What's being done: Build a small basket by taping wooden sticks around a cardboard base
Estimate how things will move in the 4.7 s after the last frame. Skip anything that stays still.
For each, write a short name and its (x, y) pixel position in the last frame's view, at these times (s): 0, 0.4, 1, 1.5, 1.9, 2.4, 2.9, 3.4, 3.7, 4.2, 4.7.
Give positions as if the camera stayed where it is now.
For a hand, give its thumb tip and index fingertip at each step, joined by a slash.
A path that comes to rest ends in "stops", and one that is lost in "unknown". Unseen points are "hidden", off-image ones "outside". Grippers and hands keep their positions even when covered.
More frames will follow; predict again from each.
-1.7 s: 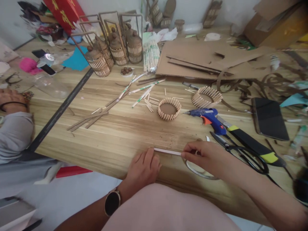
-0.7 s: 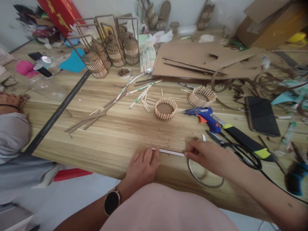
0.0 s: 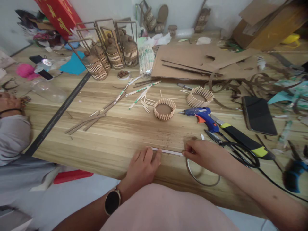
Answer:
narrow cardboard strip: (178, 153) (174, 153) (177, 154) (178, 154) (178, 154) (178, 154) (178, 154) (178, 154) (178, 154) (181, 154) (182, 138)
thin, nearly empty tape roll: (203, 169) (200, 168) (196, 166) (196, 166) (196, 167) (204, 165) (203, 162) (193, 156) (192, 154) (202, 157) (202, 157)
left hand: (156, 159)/(159, 150) (167, 162)/(166, 151) (170, 163)/(174, 154) (170, 163)/(174, 154) (170, 163)/(174, 154) (171, 163)/(174, 154) (171, 164)/(177, 154) (173, 164)/(178, 155) (177, 168)/(180, 156) (177, 153)/(178, 152) (180, 152)/(181, 158)
right hand: (185, 151)/(191, 156) (183, 151)/(188, 156) (211, 151)/(217, 160) (255, 172)/(254, 180) (202, 158)/(199, 151) (194, 152)/(205, 162) (190, 148)/(199, 160) (188, 150)/(197, 161) (187, 150)/(195, 160) (201, 168)/(202, 176) (200, 169)/(195, 174)

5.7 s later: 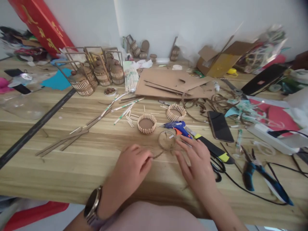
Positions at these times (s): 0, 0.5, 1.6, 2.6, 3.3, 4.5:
narrow cardboard strip: (155, 157) (157, 163) (148, 124) (148, 140) (148, 140) (184, 182)
left hand: (150, 157)/(152, 163) (149, 161)/(151, 166) (133, 124)/(134, 128) (141, 137)/(143, 139) (143, 137)/(142, 139) (184, 187)/(173, 180)
right hand: (176, 151)/(174, 141) (173, 163)/(176, 173) (165, 128)/(168, 130) (154, 140)/(156, 143) (152, 140)/(154, 144) (206, 191)/(204, 201)

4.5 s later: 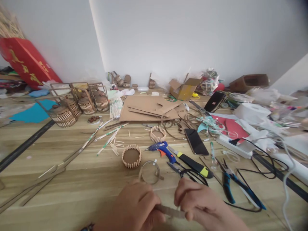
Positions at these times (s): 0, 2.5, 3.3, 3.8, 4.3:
narrow cardboard strip: (167, 210) hidden (142, 191) stops
white tape roll with green core: hidden (147, 115) (132, 129) (140, 173) (145, 201)
stack of brown cardboard sheets: (149, 108) (148, 96) (147, 107) (149, 110) (149, 110)
left hand: (165, 216)/(157, 211) (149, 119)/(148, 116) (126, 132)/(127, 134) (132, 178)/(131, 178) (139, 194)/(142, 206)
right hand: (185, 215)/(187, 229) (149, 105)/(147, 102) (146, 114)/(145, 108) (153, 167)/(149, 177) (145, 207)/(152, 218)

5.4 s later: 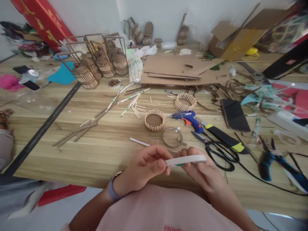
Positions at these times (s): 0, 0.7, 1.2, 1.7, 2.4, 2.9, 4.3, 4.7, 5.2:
thin, nearly empty tape roll: (172, 137) (172, 137) (172, 137) (172, 137) (172, 137) (172, 137) (182, 133) (181, 124) (107, 136)
white tape roll with green core: (185, 160) (173, 168) (176, 164) (176, 162) (178, 160) (192, 154) (209, 184) (211, 184) (214, 180)
left hand: (166, 162)/(171, 166) (170, 155)/(160, 167) (164, 162)/(169, 160) (160, 166)/(173, 166) (164, 166)/(168, 166) (173, 180)/(178, 183) (183, 140)/(181, 142) (181, 136)/(181, 139) (126, 140)/(124, 139)
right hand: (198, 162)/(191, 165) (180, 173)/(178, 178) (185, 175)/(184, 182) (183, 174)/(182, 179) (183, 176)/(179, 178) (201, 171)/(187, 168) (204, 174)/(202, 182) (206, 176)/(203, 183) (206, 170)/(208, 177)

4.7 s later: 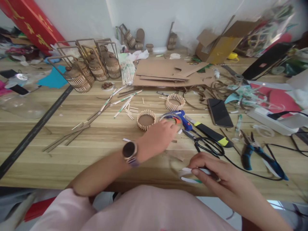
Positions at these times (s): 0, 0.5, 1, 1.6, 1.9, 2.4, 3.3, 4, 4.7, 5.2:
narrow cardboard strip: (165, 153) (165, 153) (155, 153) stops
thin, nearly empty tape roll: (170, 123) (100, 138) stops
white tape roll with green core: (197, 175) (201, 172) (197, 173) (180, 169) (179, 170) (180, 170) (180, 170) (180, 168) (196, 167) (209, 174)
left hand: (171, 133)/(171, 136) (119, 141)/(117, 140) (153, 156)/(154, 158) (152, 152)/(154, 157) (152, 152)/(154, 156) (152, 153)/(154, 157) (152, 156)/(155, 158) (154, 159)/(154, 161) (154, 158)/(155, 160) (153, 157)/(154, 160)
right hand: (192, 168)/(191, 175) (193, 163)/(196, 170) (183, 159)/(186, 166) (164, 153)/(168, 160) (164, 153)/(167, 160) (165, 154)/(167, 160) (165, 153)/(166, 160) (166, 152)/(172, 162) (177, 155)/(183, 162) (187, 161)/(190, 165)

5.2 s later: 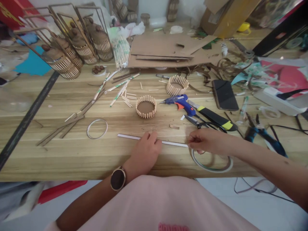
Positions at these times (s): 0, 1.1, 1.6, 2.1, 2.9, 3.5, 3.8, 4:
narrow cardboard strip: (155, 141) (154, 141) (153, 139) (154, 143) (143, 136) (137, 113) (144, 127) (145, 128)
white tape roll with green core: (212, 158) (211, 159) (200, 152) (201, 149) (196, 151) (201, 142) (194, 141) (191, 136)
left hand: (154, 145)/(156, 148) (155, 146)/(156, 147) (159, 138)/(161, 136) (170, 145)/(168, 150) (176, 147)/(178, 153) (146, 116)/(148, 120) (156, 123)/(157, 129) (155, 124)/(156, 131)
right hand: (189, 147)/(192, 150) (189, 146)/(196, 152) (190, 141)/(197, 147) (190, 145)/(198, 151) (187, 146)/(190, 151) (194, 141)/(192, 141) (189, 140)/(190, 119) (189, 139)/(188, 127)

